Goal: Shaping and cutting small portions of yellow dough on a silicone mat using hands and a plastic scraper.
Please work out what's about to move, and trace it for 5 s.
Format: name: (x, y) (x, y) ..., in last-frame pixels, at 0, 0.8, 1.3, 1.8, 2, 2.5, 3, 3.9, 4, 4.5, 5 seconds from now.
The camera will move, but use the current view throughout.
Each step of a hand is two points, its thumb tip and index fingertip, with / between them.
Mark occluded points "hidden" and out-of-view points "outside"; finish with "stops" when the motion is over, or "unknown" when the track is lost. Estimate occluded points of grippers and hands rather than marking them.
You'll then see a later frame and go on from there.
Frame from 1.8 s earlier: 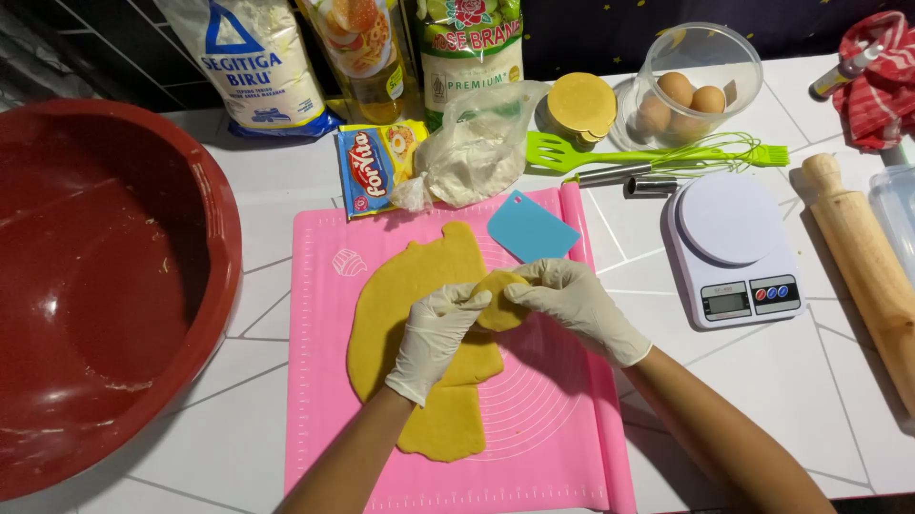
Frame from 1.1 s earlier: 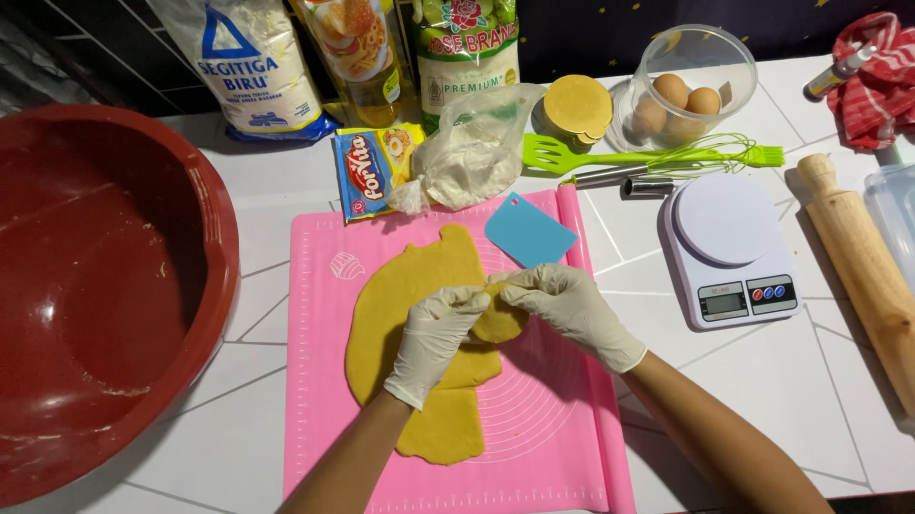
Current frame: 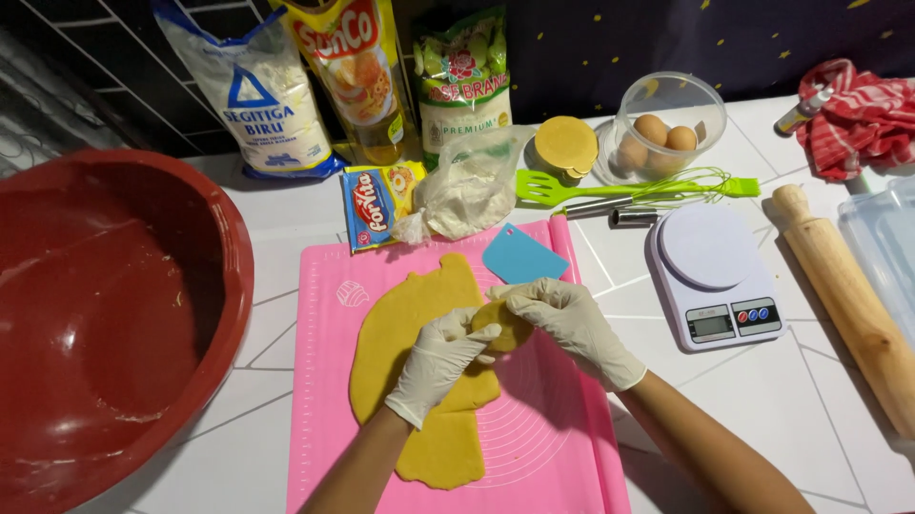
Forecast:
small round yellow dough disc: (502, 326) (503, 274) (497, 254) (512, 281) (507, 274) (508, 271) (503, 258) (507, 255) (508, 254) (507, 256) (511, 263)
left hand: (513, 326)/(501, 316) (495, 273)/(491, 256) (487, 248)/(483, 241) (503, 271)/(500, 265) (495, 267)/(492, 259) (503, 272)/(500, 262) (501, 265)/(494, 258) (481, 252)/(479, 254) (480, 254)/(477, 252) (469, 256)/(471, 250) (478, 259)/(482, 256)
right hand: (498, 300)/(498, 299) (508, 259)/(504, 249) (502, 265)/(508, 243) (506, 255)/(504, 243) (519, 248)/(513, 237) (502, 273)/(505, 251) (488, 285)/(493, 247) (520, 259)/(522, 244) (522, 257)/(524, 244) (521, 256)/(522, 246) (528, 254)/(531, 254)

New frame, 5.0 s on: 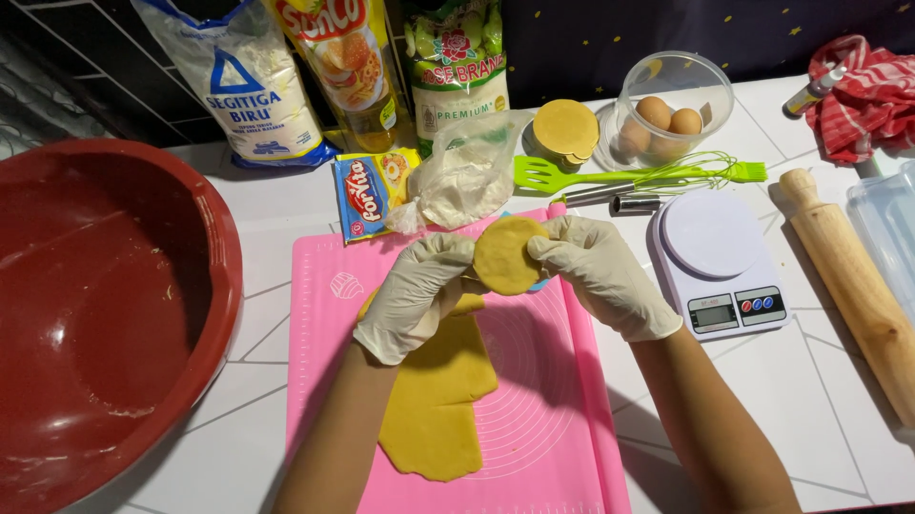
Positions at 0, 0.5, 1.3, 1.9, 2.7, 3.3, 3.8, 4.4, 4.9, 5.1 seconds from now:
small round yellow dough disc: (510, 254) (513, 241) (513, 241) (508, 245) (498, 252) (507, 275) (510, 262) (513, 276) (498, 257) (498, 256)
left hand: (475, 250)/(480, 247) (474, 244)/(478, 245) (478, 244)/(475, 239) (481, 243)/(476, 242) (490, 250)/(485, 237) (503, 257)/(501, 243) (506, 269)/(495, 261) (507, 267)/(497, 265) (495, 258)/(488, 248) (498, 261)/(488, 247)
right hand: (528, 245)/(531, 244) (529, 236)/(532, 234) (532, 235)/(536, 233) (519, 239)/(523, 235) (491, 264)/(499, 232) (496, 245)/(498, 242) (519, 235)/(525, 240) (501, 245)/(501, 247) (489, 275)/(497, 241) (496, 267)/(503, 246)

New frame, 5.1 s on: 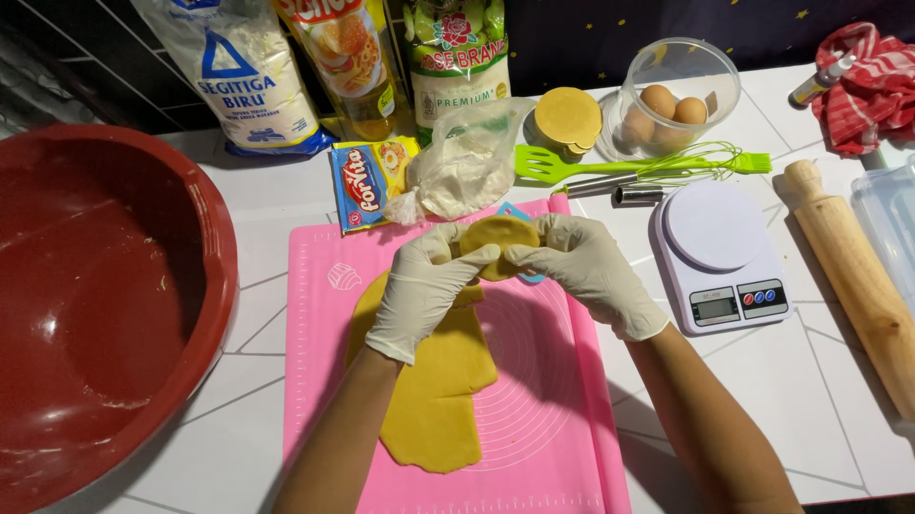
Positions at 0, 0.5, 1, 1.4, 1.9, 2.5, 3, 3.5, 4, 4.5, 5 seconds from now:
small round yellow dough disc: (499, 247) (501, 247) (504, 261) (508, 268) (508, 262) (506, 269) (509, 271) (512, 258) (510, 248) (500, 242) (507, 249)
left hand: (500, 252)/(489, 238) (500, 246)/(490, 240) (497, 247)/(491, 241) (500, 246)/(496, 245) (498, 246)/(498, 245) (500, 248)/(493, 250) (499, 249)/(495, 250) (504, 258)/(496, 256) (501, 246)/(493, 242) (494, 239)/(487, 228) (504, 246)/(499, 240)
right hand: (497, 259)/(504, 237) (501, 260)/(507, 238) (502, 238)/(500, 228) (500, 249)/(505, 236) (500, 253)/(503, 235) (496, 252)/(502, 245) (506, 244)/(509, 247) (500, 238)/(505, 231) (490, 268)/(495, 236) (497, 246)/(503, 224) (500, 235)/(505, 206)

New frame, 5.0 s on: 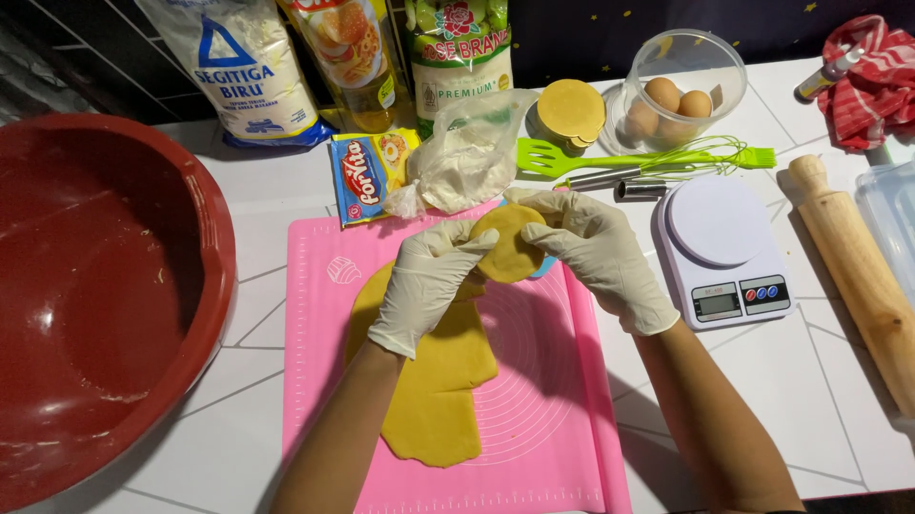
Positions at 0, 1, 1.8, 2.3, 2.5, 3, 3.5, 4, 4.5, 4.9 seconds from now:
small round yellow dough disc: (509, 243) (523, 305) stops
round gold cake board with tab: (570, 107) (570, 107) (570, 107) (570, 107) (570, 107) (573, 106) (571, 108) (572, 108) (501, 237) (472, 251)
left hand: (506, 240)/(501, 234) (518, 361)/(521, 320) (508, 350)/(507, 310) (479, 281)/(493, 276) (468, 273)/(483, 264) (464, 266)/(478, 258) (463, 263)/(477, 253) (457, 259)/(474, 250) (428, 239)/(465, 228) (439, 245)/(440, 236)
right hand: (503, 228)/(508, 199) (539, 360)/(533, 312) (543, 323)/(535, 295) (590, 158)/(593, 150) (581, 141)/(594, 124) (590, 130)/(596, 121) (588, 126)/(602, 120) (598, 116)/(605, 110) (542, 227)/(542, 227) (519, 163)/(517, 156)

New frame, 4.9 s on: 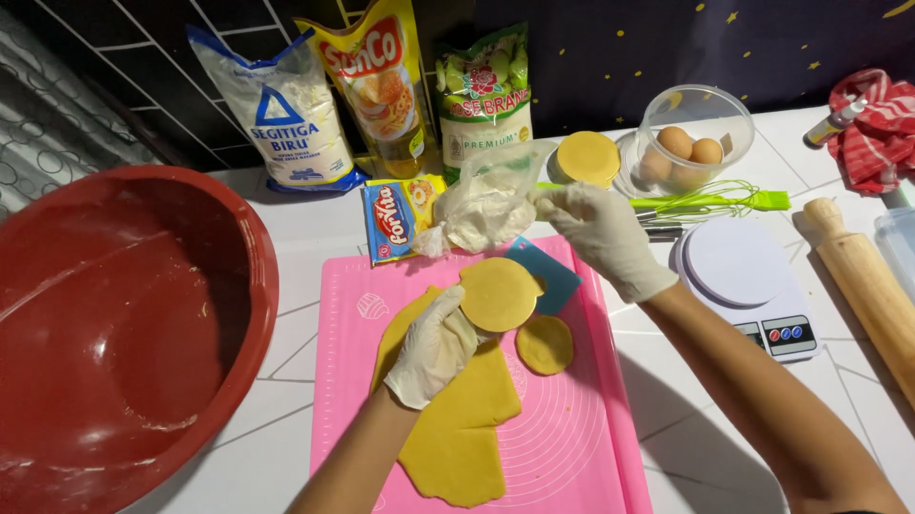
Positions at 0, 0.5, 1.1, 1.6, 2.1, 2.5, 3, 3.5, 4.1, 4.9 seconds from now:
round gold cake board with tab: (497, 294) (496, 296) (496, 296) (492, 293) (491, 292) (486, 291) (498, 288) (514, 312) (517, 300) (477, 277)
left hand: (464, 287)/(465, 278) (461, 293)/(462, 285) (459, 289)/(458, 285) (464, 286)/(463, 281) (466, 284)/(467, 274) (454, 294)/(452, 287) (461, 294)/(458, 288) (478, 310)/(475, 304) (487, 297)/(481, 290) (458, 278)/(455, 265)
right hand: (539, 211)/(536, 205) (485, 198)/(485, 188) (489, 196)/(484, 185) (491, 171)/(495, 164) (495, 175)/(495, 167) (489, 314)/(482, 301) (500, 365)/(482, 325) (502, 293)/(524, 220) (495, 391)/(482, 328) (542, 364)/(549, 304)

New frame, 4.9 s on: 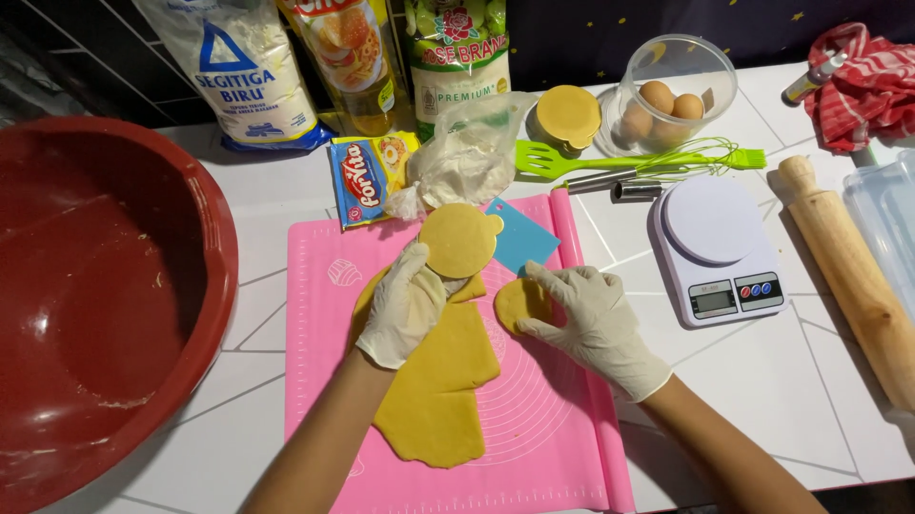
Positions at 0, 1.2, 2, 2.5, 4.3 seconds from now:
small round yellow dough disc: (523, 306) (478, 268) (512, 261) (726, 210) hidden
round gold cake board with tab: (457, 240) (475, 271) (509, 267) (719, 215) hidden
left hand: (436, 242)/(433, 229) (480, 253)/(477, 234) (468, 260)/(476, 239) (457, 260)/(463, 305) (460, 340)/(443, 283)
right hand: (523, 329)/(531, 268) (498, 285)/(482, 269) (543, 257)/(530, 245) (767, 230)/(737, 210) unknown

